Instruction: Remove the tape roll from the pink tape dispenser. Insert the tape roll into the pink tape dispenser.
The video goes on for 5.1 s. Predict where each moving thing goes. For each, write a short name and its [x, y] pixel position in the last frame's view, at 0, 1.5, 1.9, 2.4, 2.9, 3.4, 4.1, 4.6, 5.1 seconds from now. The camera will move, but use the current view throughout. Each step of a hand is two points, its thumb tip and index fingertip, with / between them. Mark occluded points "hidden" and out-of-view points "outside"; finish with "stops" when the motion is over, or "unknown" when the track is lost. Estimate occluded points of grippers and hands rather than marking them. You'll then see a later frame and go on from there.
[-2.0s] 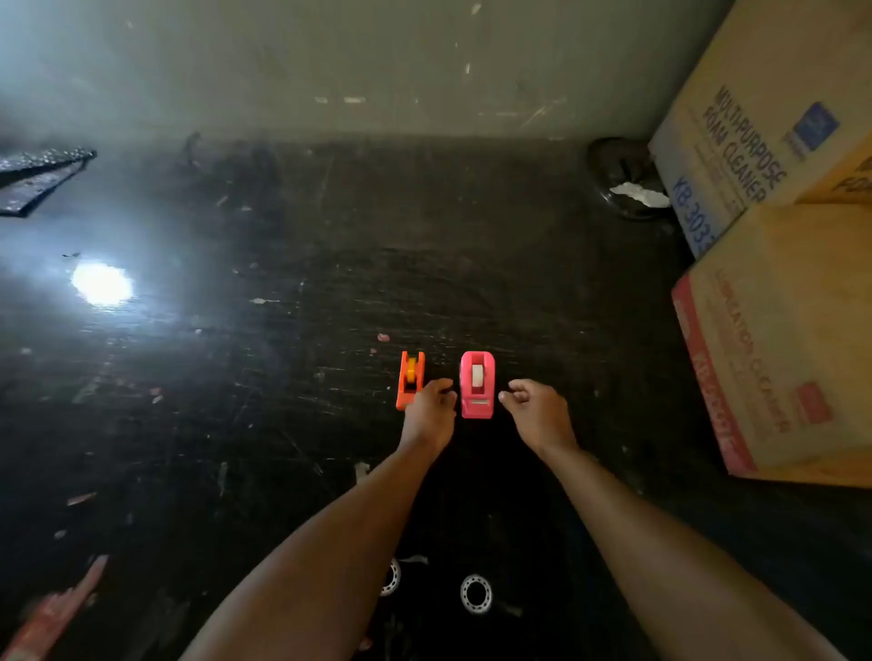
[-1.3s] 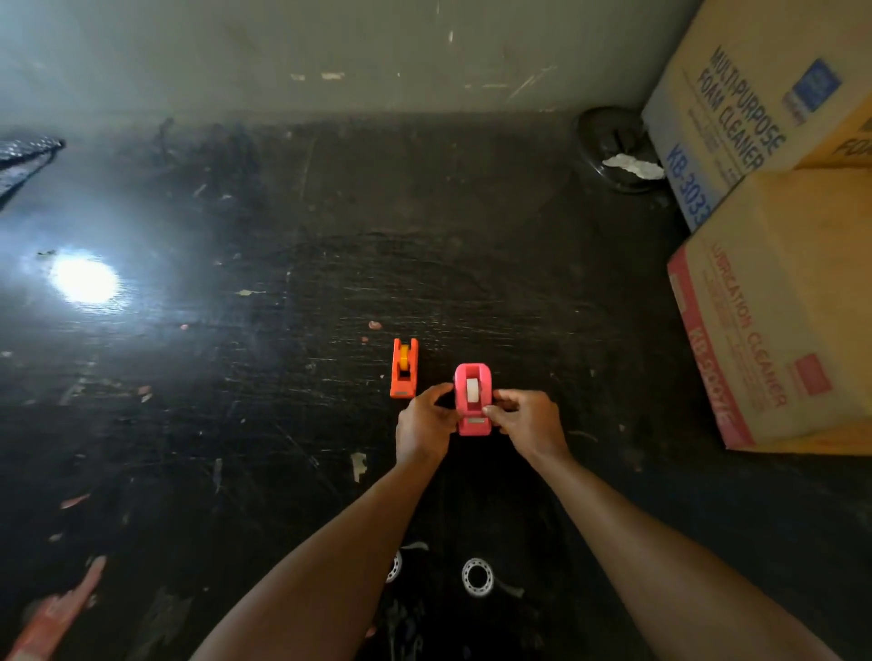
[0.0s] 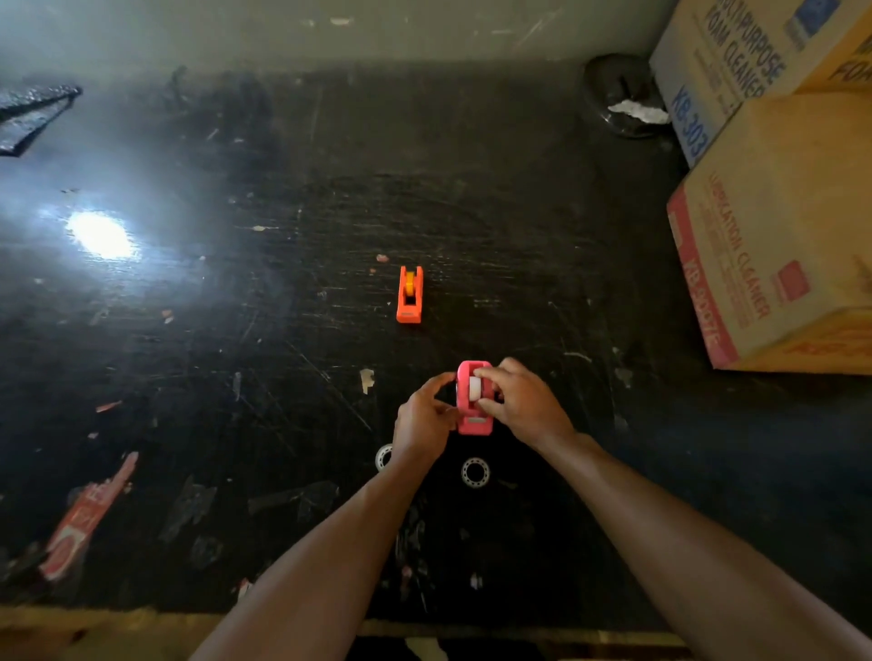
whitish tape roll: [476, 388] [494, 409] [524, 431] [527, 438] [528, 440] [528, 440] hidden hidden hidden
clear tape roll: [476, 472] [476, 472] [476, 472] [476, 472] [476, 472] [474, 469] [480, 443] stops
small clear plastic spindle: hidden [471, 411] [463, 421] [453, 425] [450, 437] [457, 456] [465, 441] [466, 436] [469, 432]
left hand: [458, 411]/[449, 372] [456, 407]/[465, 405] [453, 416]/[459, 414] [439, 422]/[445, 419] [438, 433]/[445, 431] [444, 451]/[449, 448] [463, 438]/[466, 437] [462, 438]/[466, 434] [462, 431]/[465, 426]
right hand: [478, 399]/[474, 370] [492, 422]/[492, 395] [518, 446]/[529, 418] [524, 451]/[544, 420] [477, 488]/[501, 449] [464, 480]/[480, 451] [471, 459]/[480, 425] [476, 452]/[480, 413] [476, 447]/[480, 409]

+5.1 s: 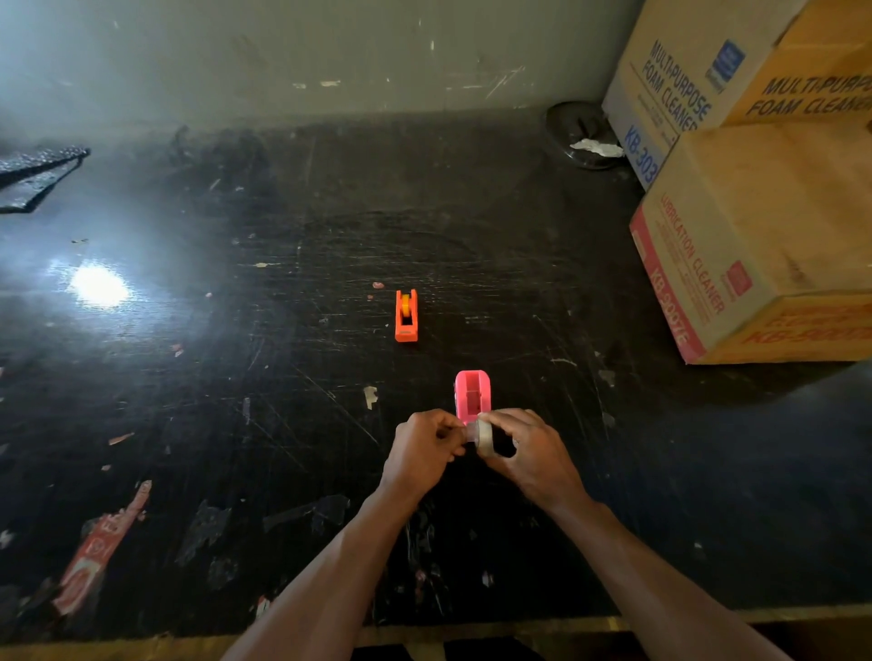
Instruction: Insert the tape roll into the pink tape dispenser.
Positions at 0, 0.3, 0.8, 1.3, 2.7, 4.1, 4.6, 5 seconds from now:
clear tape roll: [484, 438] [483, 438] [480, 437] [477, 428] [473, 400] stops
left hand: [464, 431]/[466, 427] [461, 432]/[469, 428] [468, 433]/[473, 431] [464, 425]/[469, 419] [464, 394]/[468, 388] [457, 403]/[468, 378] stops
right hand: [478, 444]/[479, 411] [479, 445]/[479, 409] [476, 447]/[472, 414] [469, 432]/[469, 407] [474, 408]/[470, 393] [482, 416]/[477, 402] [481, 439]/[475, 423] [483, 445]/[476, 422]

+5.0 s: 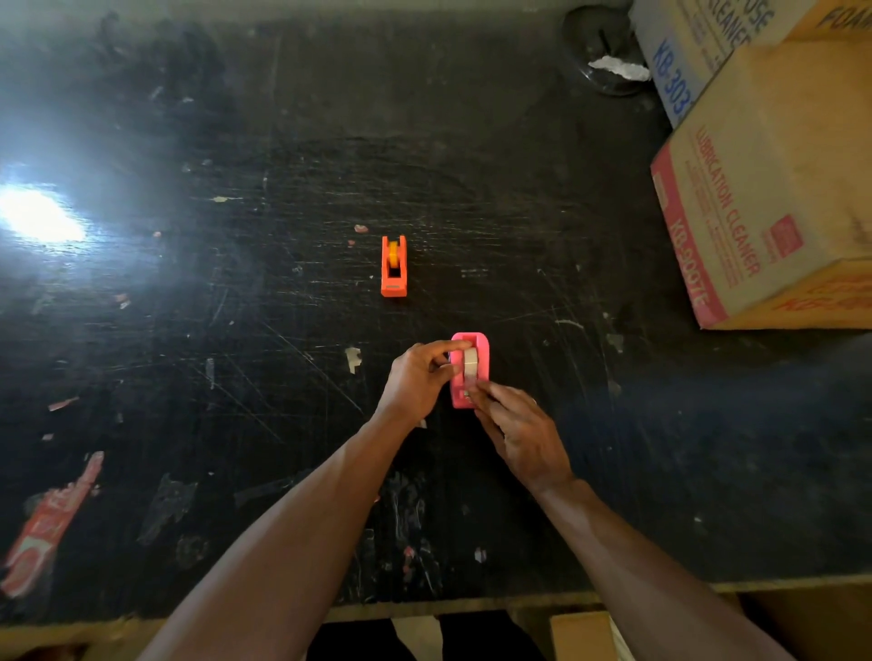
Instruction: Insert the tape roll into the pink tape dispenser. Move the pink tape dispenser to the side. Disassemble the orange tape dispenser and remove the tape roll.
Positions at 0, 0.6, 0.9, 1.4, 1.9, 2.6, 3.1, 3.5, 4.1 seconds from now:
pink tape dispenser: [470, 371] [469, 372] [468, 369] [471, 314] [460, 249] stops
orange tape dispenser body: [396, 267] [396, 267] [396, 267] [396, 267] [396, 267] [396, 267] [396, 267] [397, 270] [391, 366]
orange tape dispenser side cover: [384, 267] [384, 267] [384, 267] [384, 267] [384, 267] [384, 267] [384, 267] [385, 270] [377, 364]
clear tape roll: [470, 361] [471, 362] [470, 361] [474, 307] [463, 243] stops
yellow tape roll: [394, 253] [394, 253] [394, 253] [394, 253] [394, 253] [394, 253] [394, 253] [394, 257] [387, 348]
left hand: [450, 368]/[463, 340] [445, 371]/[456, 337] [422, 349]/[397, 318] [401, 337]/[359, 302] [401, 337]/[359, 303] [380, 326]/[356, 294] [368, 262]/[364, 243] [379, 266]/[377, 243] [370, 359]/[371, 327]
right hand: [480, 417]/[473, 391] [468, 415]/[497, 371] [445, 396]/[496, 364] [450, 336]/[492, 317] [441, 271]/[483, 253] [444, 321]/[473, 307] [408, 266]/[417, 257] [401, 264]/[410, 258] [396, 361]/[393, 346]

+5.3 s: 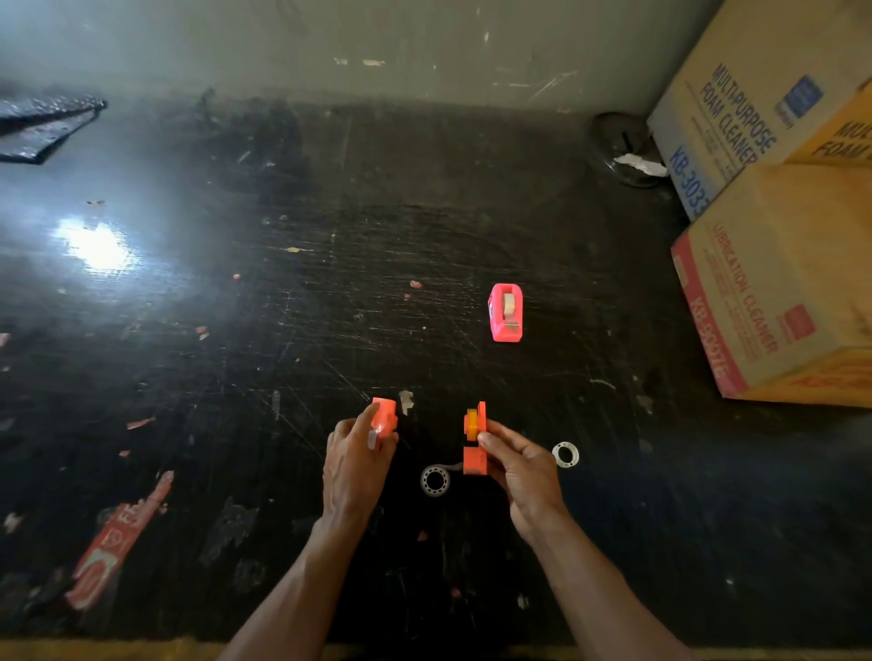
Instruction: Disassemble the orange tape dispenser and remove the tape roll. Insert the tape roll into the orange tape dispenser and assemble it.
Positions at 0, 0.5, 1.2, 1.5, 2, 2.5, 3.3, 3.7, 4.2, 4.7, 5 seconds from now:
orange tape dispenser body: [477, 440] [464, 438] [488, 432] [492, 435] [495, 439] [495, 463] [474, 465] [471, 459] [464, 447] [468, 439] [468, 440]
clear tape roll: [435, 480] [435, 480] [435, 480] [435, 480] [435, 480] [434, 478] [459, 446] [465, 438] [463, 424] stops
yellow tape roll: [471, 424] [457, 419] [440, 417] [438, 424] stops
left hand: [390, 430]/[372, 397] [454, 427]/[449, 393] [444, 423]/[440, 396] [446, 429]/[440, 399] [442, 451]/[428, 411] [441, 486]/[433, 451] [456, 459]/[458, 423] [458, 452]/[462, 415] [456, 438]/[459, 407] [425, 430]/[415, 394] [380, 426]/[369, 408]
right hand: [478, 439]/[478, 420] [468, 437]/[463, 421] [491, 430]/[492, 415] [493, 432]/[496, 417] [495, 437]/[499, 420] [499, 460]/[502, 442] [477, 463]/[473, 446] [474, 452]/[468, 439] [470, 440]/[462, 430] [474, 436]/[469, 425] [473, 438]/[470, 431]

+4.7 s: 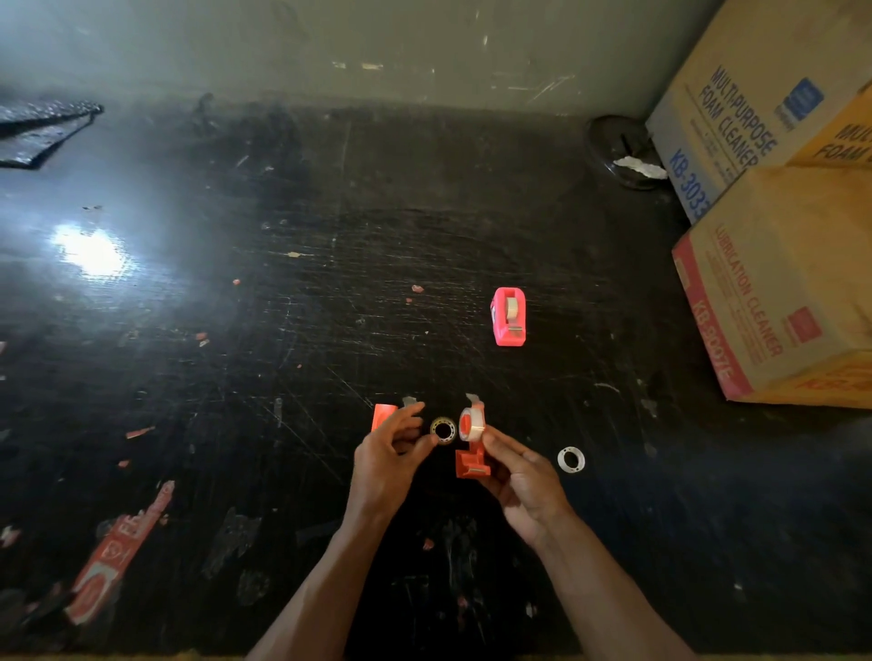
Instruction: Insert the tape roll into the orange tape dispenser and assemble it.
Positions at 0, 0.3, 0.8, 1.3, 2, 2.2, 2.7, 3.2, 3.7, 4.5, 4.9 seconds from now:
orange tape dispenser body: [474, 446] [474, 447] [473, 446] [472, 438] [470, 445] [471, 449] [465, 478] [467, 493] stops
orange tape dispenser side cover: [383, 416] [384, 430] [390, 431] [447, 429] [454, 438] [456, 443] [452, 474] [455, 489] stops
clear tape roll: [471, 424] [471, 428] [471, 427] [469, 418] [469, 426] [469, 430] [463, 461] [464, 476] stops
left hand: [430, 437]/[420, 401] [385, 433]/[373, 415] [389, 448]/[383, 417] [444, 442]/[441, 408] [453, 450]/[446, 411] [453, 455]/[451, 418] [445, 482]/[442, 448] [448, 502]/[444, 453] [451, 501]/[456, 452] stops
right hand: [480, 443]/[475, 431] [479, 445]/[475, 437] [480, 443]/[474, 433] [478, 434]/[474, 422] [479, 444]/[474, 427] [479, 448]/[474, 430] [469, 476]/[464, 460] [477, 488]/[475, 472] [477, 476]/[475, 460] [469, 460]/[465, 452] [471, 466]/[468, 459]

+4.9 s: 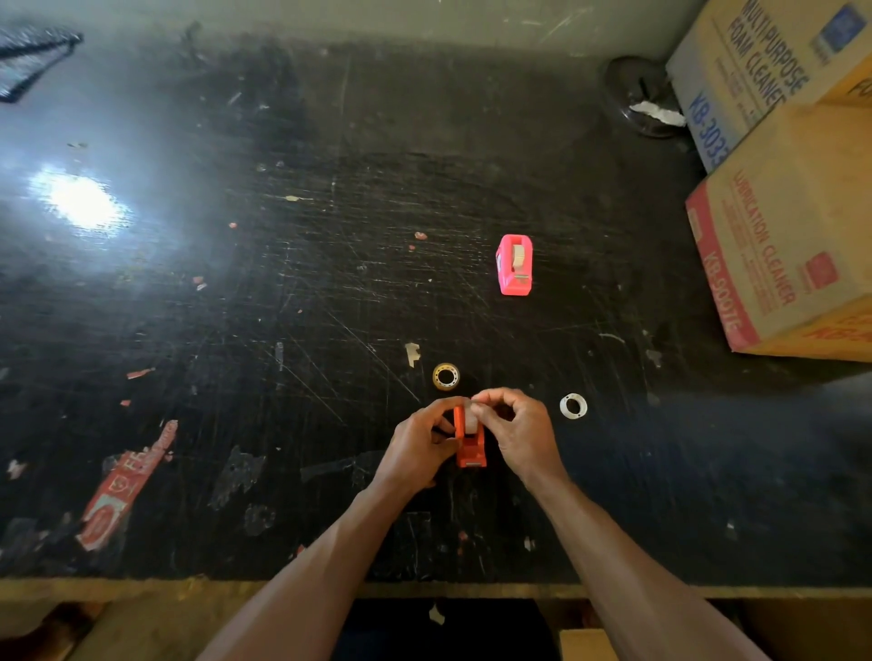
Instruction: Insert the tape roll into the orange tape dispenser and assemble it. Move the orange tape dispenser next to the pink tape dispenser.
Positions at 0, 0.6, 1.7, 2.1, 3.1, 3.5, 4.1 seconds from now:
orange tape dispenser body: [471, 436] [471, 431] [472, 429] [472, 429] [493, 325] [468, 266] [466, 263]
orange tape dispenser side cover: [459, 433] [460, 429] [460, 429] [460, 428] [482, 322] [457, 264] [456, 262]
clear tape roll: [470, 420] [471, 416] [472, 414] [471, 413] [496, 312] [469, 254] [465, 252]
left hand: [458, 439]/[462, 396] [461, 437]/[463, 392] [458, 440]/[463, 394] [459, 436]/[464, 391] [418, 371]/[399, 338] stops
right hand: [474, 407]/[471, 401] [475, 442]/[470, 436] [485, 471]/[477, 461] [477, 478]/[487, 446] [477, 351]/[506, 339] [455, 287]/[479, 276] [451, 304]/[485, 290]

